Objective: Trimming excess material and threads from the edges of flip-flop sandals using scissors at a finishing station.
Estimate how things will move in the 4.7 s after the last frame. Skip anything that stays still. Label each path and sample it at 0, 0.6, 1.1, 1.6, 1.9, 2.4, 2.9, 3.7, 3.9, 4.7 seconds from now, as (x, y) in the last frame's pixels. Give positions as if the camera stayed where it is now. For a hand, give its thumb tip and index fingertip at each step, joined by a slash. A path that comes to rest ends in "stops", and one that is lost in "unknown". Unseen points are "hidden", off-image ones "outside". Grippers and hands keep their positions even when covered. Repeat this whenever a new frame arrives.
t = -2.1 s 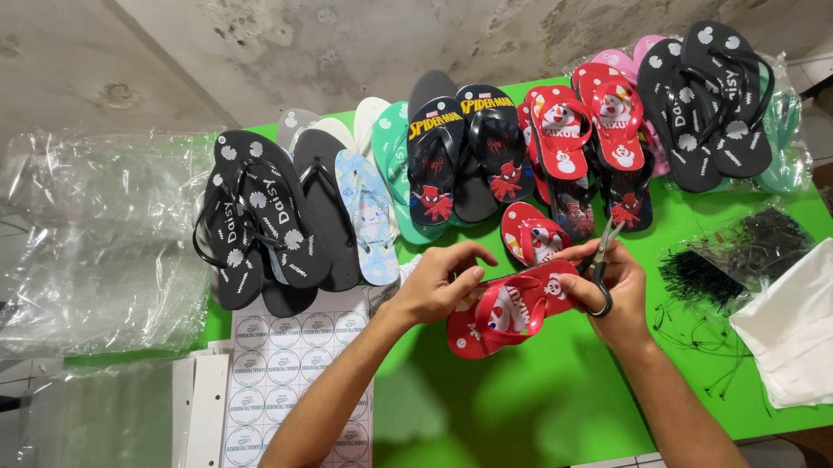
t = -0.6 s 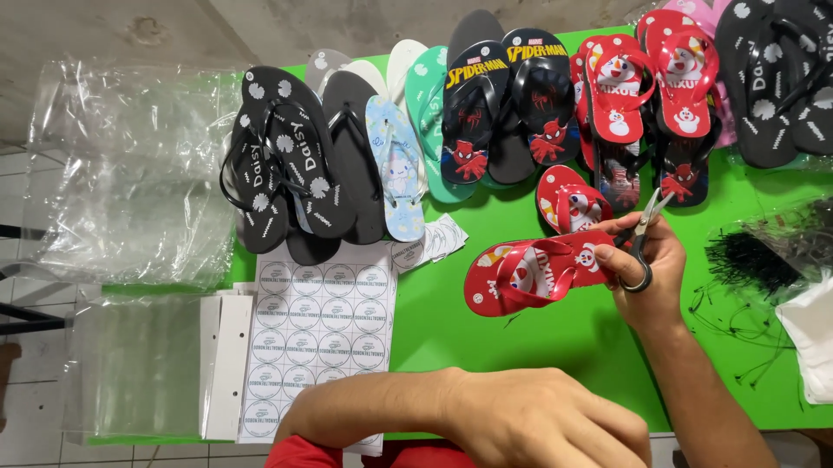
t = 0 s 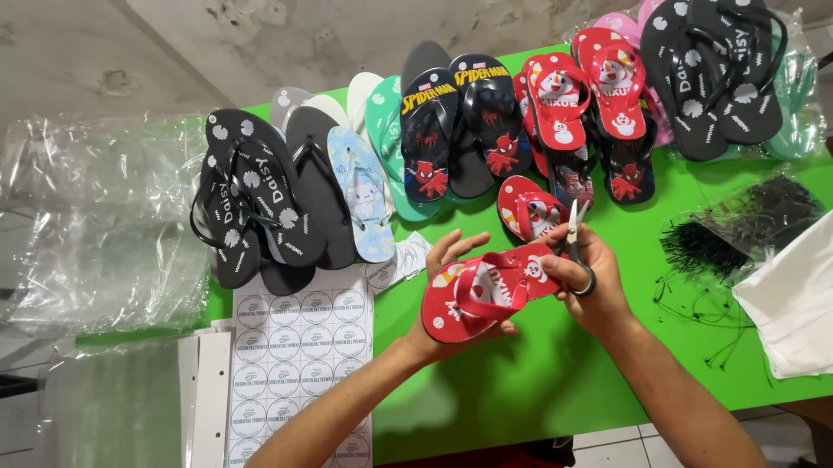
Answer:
red snowman-print flip-flop: (493, 291) (424, 247) (430, 251) (429, 250) (431, 255) (429, 260) (431, 263) (430, 262) (431, 263) (436, 266)
small black-handled scissors: (571, 244) (536, 283) (503, 282) stops
left hand: (520, 333)/(477, 246) (457, 266)/(456, 233) (454, 274)/(455, 235) (452, 272)/(437, 231) (456, 278)/(453, 234) (459, 288)/(457, 238) (466, 298)/(444, 236) (463, 292)/(454, 236) (462, 292)/(457, 239) (467, 295)/(447, 237)
right hand: (539, 257)/(553, 236) (505, 289)/(521, 259) (503, 283)/(501, 268) (505, 286)/(497, 269) (506, 284)/(498, 269) (513, 282)/(498, 269) (516, 278)/(499, 269) (514, 280)/(502, 271) (508, 284)/(500, 270) (511, 285)/(506, 276)

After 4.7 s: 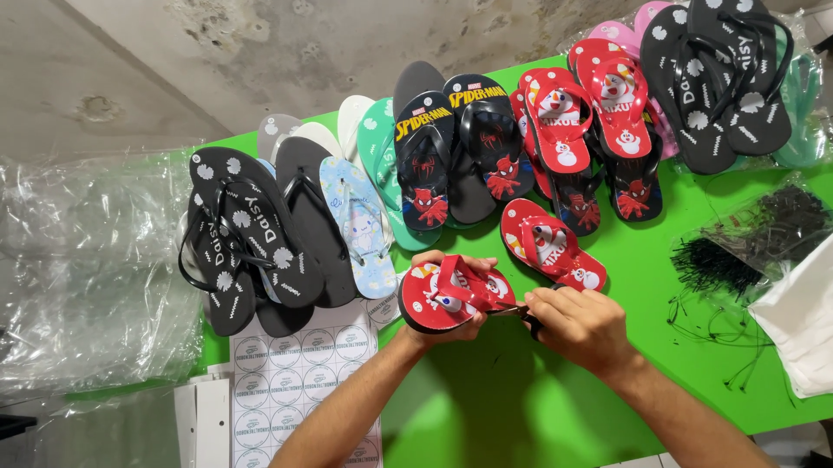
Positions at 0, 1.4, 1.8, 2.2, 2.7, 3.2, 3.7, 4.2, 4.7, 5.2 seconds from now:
left hand: (489, 328)/(466, 263) (481, 328)/(462, 262) (483, 325)/(469, 262) (479, 328)/(470, 266) (480, 331)/(477, 265) (478, 331)/(475, 265) (477, 333)/(478, 265) (469, 329)/(474, 262) stops

